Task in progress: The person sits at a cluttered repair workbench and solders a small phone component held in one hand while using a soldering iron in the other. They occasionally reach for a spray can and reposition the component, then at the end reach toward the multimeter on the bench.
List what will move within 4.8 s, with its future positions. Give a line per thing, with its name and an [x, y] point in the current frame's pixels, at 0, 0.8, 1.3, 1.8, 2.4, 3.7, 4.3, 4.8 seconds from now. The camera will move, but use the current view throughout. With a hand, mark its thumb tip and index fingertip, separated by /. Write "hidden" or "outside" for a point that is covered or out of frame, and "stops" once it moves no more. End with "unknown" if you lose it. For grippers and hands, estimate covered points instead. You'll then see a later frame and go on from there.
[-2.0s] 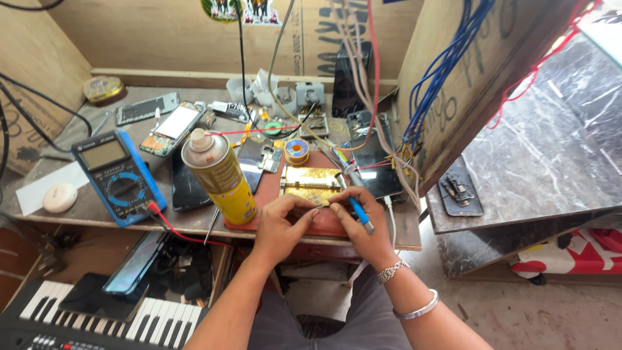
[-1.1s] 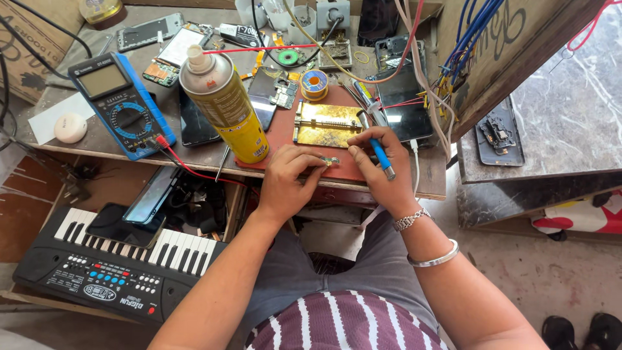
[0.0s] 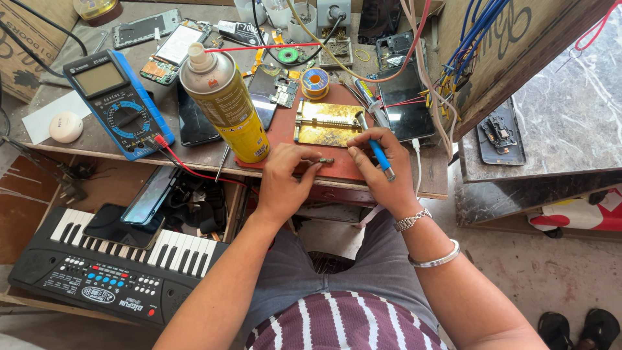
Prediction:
blue-handled cleaning brush: [379, 155] [386, 139] [393, 78] [358, 60] [358, 62] [380, 94] [381, 142] [369, 154]
left hand: [317, 165]/[317, 156] [238, 117]/[198, 99] [249, 74]/[212, 34] [249, 73]/[216, 38] [247, 72]/[215, 40] [241, 96]/[190, 58] [317, 167]/[313, 146] [325, 171]/[316, 156]
right hand: [353, 150]/[359, 142] [365, 138]/[364, 120] [376, 77]/[372, 60] [370, 56]/[353, 59] [368, 56]/[354, 58] [367, 99]/[363, 90] [357, 145]/[362, 141] [347, 159]/[354, 156]

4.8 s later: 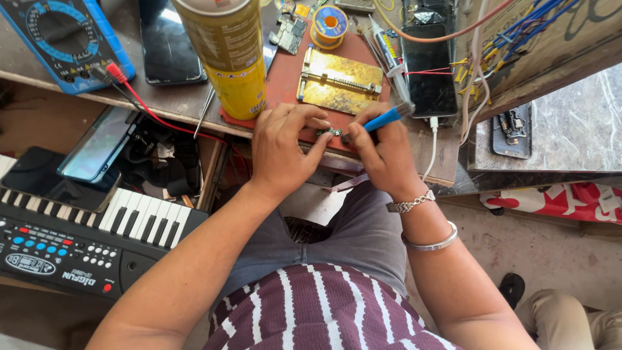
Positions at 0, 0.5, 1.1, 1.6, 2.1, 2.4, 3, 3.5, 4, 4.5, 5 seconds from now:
left hand: [327, 135]/[321, 116] [328, 135]/[322, 122] [328, 134]/[321, 123] stops

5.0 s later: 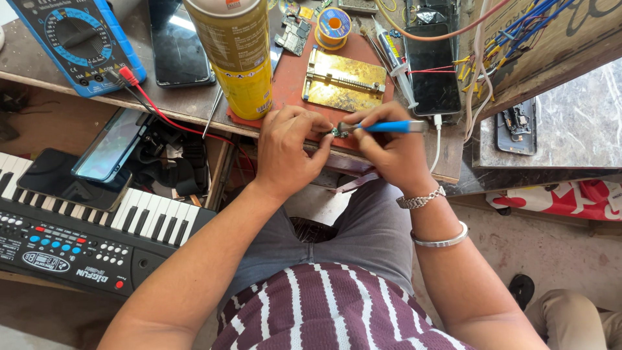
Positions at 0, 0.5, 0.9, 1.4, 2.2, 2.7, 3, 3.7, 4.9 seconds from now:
blue-handled cleaning brush: [385, 126] [384, 129] [387, 127] [387, 127] [409, 119] [384, 125] [380, 132] [383, 129] [385, 129]
right hand: [358, 136]/[367, 126] [358, 139]/[367, 130] [361, 137]/[370, 128] [361, 136]/[370, 129] [379, 123]/[394, 114] [356, 135]/[366, 125] stops

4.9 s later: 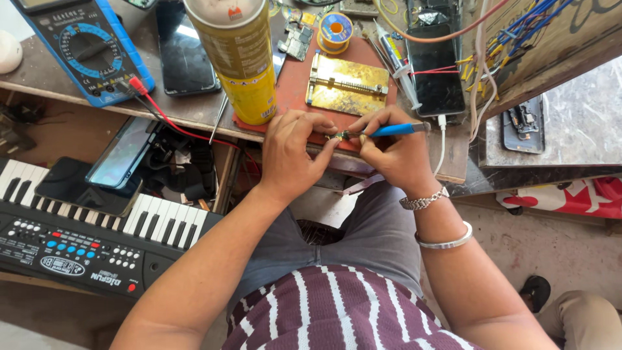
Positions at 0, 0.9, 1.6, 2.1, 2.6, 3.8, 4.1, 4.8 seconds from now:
blue-handled cleaning brush: [390, 130] [385, 130] [390, 128] [389, 130] [384, 137] [383, 131] [387, 133] [382, 143]
right hand: [364, 138]/[373, 129] [356, 138]/[368, 129] [360, 135]/[371, 128] [357, 136]/[369, 128] [357, 138]/[366, 134] [356, 134]/[367, 129] [358, 133]/[371, 128] [352, 135]/[367, 134]

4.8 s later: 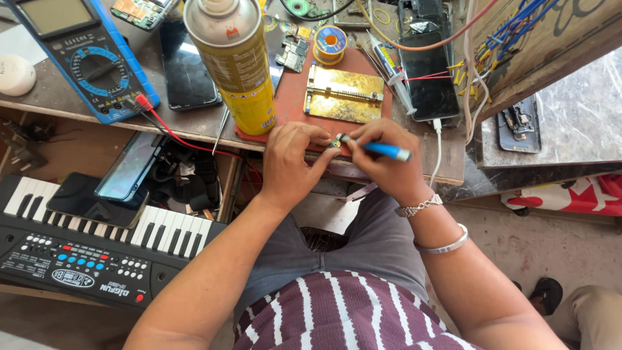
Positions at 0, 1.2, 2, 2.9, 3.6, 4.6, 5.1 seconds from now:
blue-handled cleaning brush: [379, 149] [386, 136] [383, 142] [400, 131] [397, 123] [390, 112] [392, 113]
left hand: [337, 150]/[324, 139] [338, 149]/[325, 138] [337, 150]/[325, 139] [335, 149]/[326, 137] [333, 143]/[322, 126] [330, 138]/[324, 124] [331, 139]/[321, 126]
right hand: [350, 142]/[364, 140] [355, 135]/[366, 134] [353, 141]/[364, 140] [369, 129]/[383, 122] [368, 119]/[384, 109] [359, 105]/[374, 95] [362, 107]/[381, 89]

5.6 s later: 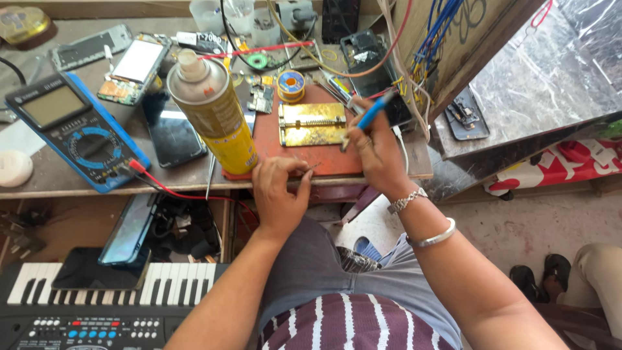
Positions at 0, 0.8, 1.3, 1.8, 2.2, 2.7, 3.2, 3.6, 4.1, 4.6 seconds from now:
small green circuit board: [312, 167] [311, 162] [312, 168] [311, 169] [315, 168] [314, 168] [303, 163] [303, 164] [306, 164] [317, 146]
blue-handled cleaning brush: [369, 117] [314, 107] stops
long off-white charging cable: [424, 126] [424, 126] [424, 126] [424, 126] [424, 126] [424, 126] [424, 126] [424, 126] [427, 148] [433, 176]
left hand: [309, 172]/[302, 167] [311, 173]/[291, 155] [312, 175]/[300, 168] [313, 177]/[298, 164] [312, 175]/[296, 165] [311, 176]/[297, 165] [298, 170]/[303, 153] [299, 164]/[305, 157] [307, 157]/[311, 149] [312, 147]/[320, 135]
right hand: [348, 131]/[352, 103] [330, 111]/[327, 93] [326, 167]/[321, 161] [326, 166]/[322, 160] [328, 163]/[323, 159] [336, 161]/[331, 155] [425, 192]/[421, 188] [416, 170]/[413, 164] [411, 159]/[418, 156] [432, 220]/[439, 216]

